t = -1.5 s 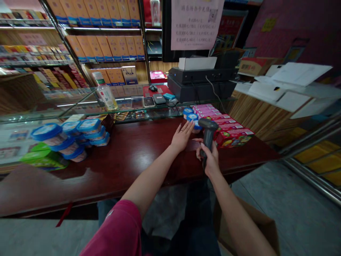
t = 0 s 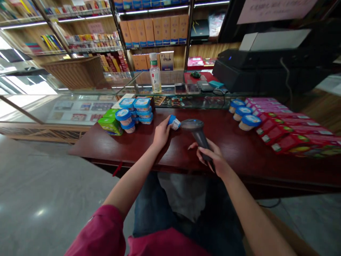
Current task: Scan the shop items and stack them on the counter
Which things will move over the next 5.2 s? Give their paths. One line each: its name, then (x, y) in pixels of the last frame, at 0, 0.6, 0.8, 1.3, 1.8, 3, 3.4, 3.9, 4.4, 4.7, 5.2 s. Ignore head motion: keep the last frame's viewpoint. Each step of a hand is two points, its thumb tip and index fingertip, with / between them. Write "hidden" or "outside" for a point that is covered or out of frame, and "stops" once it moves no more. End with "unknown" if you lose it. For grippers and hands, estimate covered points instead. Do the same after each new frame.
black handheld barcode scanner: (198, 135) (197, 134) (196, 134) (265, 132) (299, 139) (269, 122) (209, 128) (170, 136) (190, 132) (190, 132) (194, 132)
round snack cup with blue lid: (174, 122) (175, 122) (174, 123) (210, 129) (259, 134) (249, 95) (244, 97) stops
round snack cup with blue lid: (125, 117) (125, 117) (125, 117) (125, 117) (125, 117) (125, 117) (125, 117) (125, 117) (161, 120) (164, 123) (165, 123)
left hand: (170, 124)/(172, 115) (171, 125)/(173, 116) (170, 126)/(173, 117) (207, 137)/(216, 130) (251, 140)/(265, 136) (241, 98)/(253, 91) (169, 116)/(173, 100) (124, 120)/(125, 112) (155, 122)/(156, 116) (159, 125)/(160, 119) (160, 126)/(160, 119)
right hand: (198, 146)/(195, 143) (197, 147)/(194, 144) (197, 148)/(193, 144) (245, 146)/(256, 137) (267, 149)/(290, 142) (254, 134)/(263, 124) (208, 139)/(204, 135) (172, 146)/(167, 146) (192, 143)/(187, 145) (191, 143)/(188, 147) (194, 144)/(191, 144)

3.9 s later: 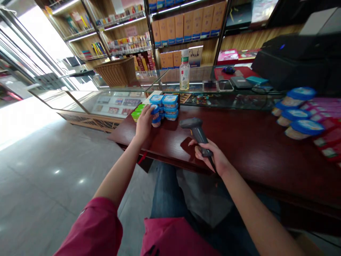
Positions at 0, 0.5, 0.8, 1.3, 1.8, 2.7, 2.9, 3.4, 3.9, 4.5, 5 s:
black handheld barcode scanner: (198, 133) (220, 132) (221, 131) (225, 132) outside outside (332, 138) (207, 128) (201, 132) (203, 132) (326, 135)
round snack cup with blue lid: (154, 112) (187, 118) (190, 121) (190, 121) (279, 113) (311, 106) stops
round snack cup with blue lid: (156, 122) (156, 122) (156, 122) (156, 122) (156, 122) (156, 122) (156, 122) (157, 119) (175, 125) (174, 125) (248, 121)
left hand: (153, 115)/(155, 107) (182, 119)/(183, 113) (185, 121)/(186, 116) (186, 123)/(187, 116) (271, 113)/(285, 105) (300, 110)/(328, 100) (272, 112)/(300, 95) (163, 121)/(159, 108) (170, 125)/(170, 119) (171, 125)/(170, 120) (243, 121)/(252, 112)
right hand: (200, 144)/(194, 142) (222, 144)/(216, 145) (220, 143)/(216, 146) (224, 144)/(221, 145) (323, 149)/(340, 143) (332, 152)/(340, 146) (311, 149)/(313, 144) (210, 134)/(203, 136) (202, 143)/(199, 141) (203, 144)/(201, 141) (286, 146)/(305, 141)

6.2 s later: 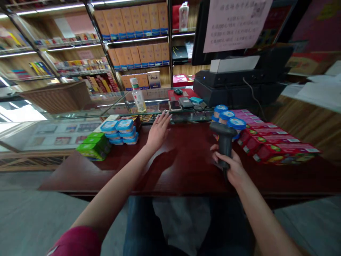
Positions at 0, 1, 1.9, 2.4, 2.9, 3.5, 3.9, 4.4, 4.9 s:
black handheld barcode scanner: (225, 139) (175, 134) (176, 134) (178, 134) (181, 132) (224, 145) (227, 144) (222, 144) (171, 143)
square tub with light blue lid: (125, 126) (151, 125) (154, 132) (155, 131) (159, 133) (191, 137) (209, 122) stops
left hand: (168, 129)/(173, 116) (144, 126)/(146, 122) (153, 131)/(154, 130) (147, 127)/(151, 129) (156, 132)/(157, 130) (187, 144)/(194, 139) (207, 126)/(212, 122) (187, 134)/(195, 123) (133, 141)/(132, 131)
right hand: (215, 152)/(217, 145) (174, 144)/(170, 140) (175, 142)/(170, 138) (176, 138)/(173, 139) (178, 136)/(175, 135) (218, 149)/(216, 147) (223, 148)/(219, 144) (218, 148)/(215, 146) (170, 148)/(166, 146)

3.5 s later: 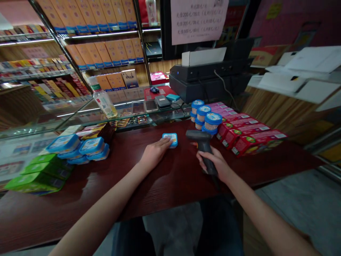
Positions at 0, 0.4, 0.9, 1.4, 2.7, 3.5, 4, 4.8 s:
black handheld barcode scanner: (203, 145) (206, 143) (201, 144) (145, 153) (153, 148) (183, 140) (199, 137) (191, 142)
square tub with light blue lid: (170, 140) (188, 119) stops
square tub with light blue lid: (93, 146) (93, 146) (93, 146) (95, 148) (134, 143) (152, 140) (187, 111) (187, 114)
left hand: (167, 148)/(174, 142) (186, 124)/(191, 120) (166, 137)/(173, 123) (100, 157)/(97, 145) (129, 148)/(130, 142) (148, 148)/(153, 140) (186, 116)/(190, 112) (143, 142)/(147, 131)
right hand: (197, 151)/(196, 148) (202, 148)/(199, 144) (198, 150)/(194, 147) (143, 160)/(141, 157) (148, 156)/(148, 152) (176, 145)/(178, 141) (193, 141)/(191, 138) (186, 146)/(183, 143)

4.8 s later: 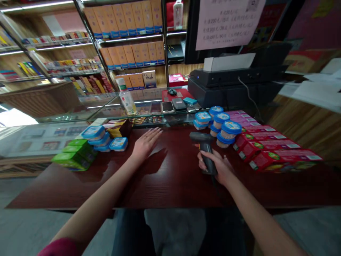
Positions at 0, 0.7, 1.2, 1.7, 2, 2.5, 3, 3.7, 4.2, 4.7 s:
black handheld barcode scanner: (205, 146) (156, 149) (154, 150) (159, 148) (157, 149) (162, 148) (216, 145) (213, 145) (158, 148) (153, 151)
square tub with light blue lid: (119, 144) (133, 149) (132, 145) (136, 146) (133, 147) (134, 147) (179, 130) (205, 110) stops
left hand: (157, 140)/(162, 131) (130, 153)/(132, 144) (128, 148)/(131, 143) (133, 154)/(138, 147) (128, 150)/(129, 145) (129, 150)/(130, 146) (174, 134)/(178, 129) (198, 118)/(203, 108) (108, 136)/(100, 120) (101, 135)/(104, 128)
right hand: (199, 150)/(196, 147) (152, 156)/(152, 152) (149, 161)/(150, 154) (153, 155)/(155, 150) (153, 156)/(152, 153) (156, 154)/(156, 149) (209, 147)/(207, 144) (208, 146)/(205, 143) (157, 145)/(152, 148) (152, 152)/(149, 153)

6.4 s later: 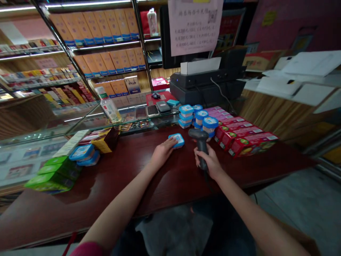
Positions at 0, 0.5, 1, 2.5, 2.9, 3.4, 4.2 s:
black handheld barcode scanner: (201, 142) (203, 140) (157, 148) (164, 143) (213, 142) (211, 142) (145, 152)
square tub with light blue lid: (176, 141) (184, 135) (191, 131) stops
square tub with light blue lid: (83, 153) (83, 153) (83, 153) (126, 154) (186, 128) (194, 124) (176, 129)
square tub with light blue lid: (90, 161) (90, 161) (90, 161) (90, 161) (90, 161) (90, 161) (95, 157)
left hand: (174, 148)/(180, 141) (187, 138)/(193, 127) (104, 155)/(98, 139) (128, 155)/(129, 149) (183, 132)/(188, 126) (189, 130)/(193, 120) (98, 161)/(100, 153)
right hand: (195, 150)/(196, 143) (195, 148)/(197, 145) (156, 154)/(153, 150) (157, 149)/(161, 143) (201, 146)/(206, 140) (201, 146)/(205, 140) (139, 158)/(140, 153)

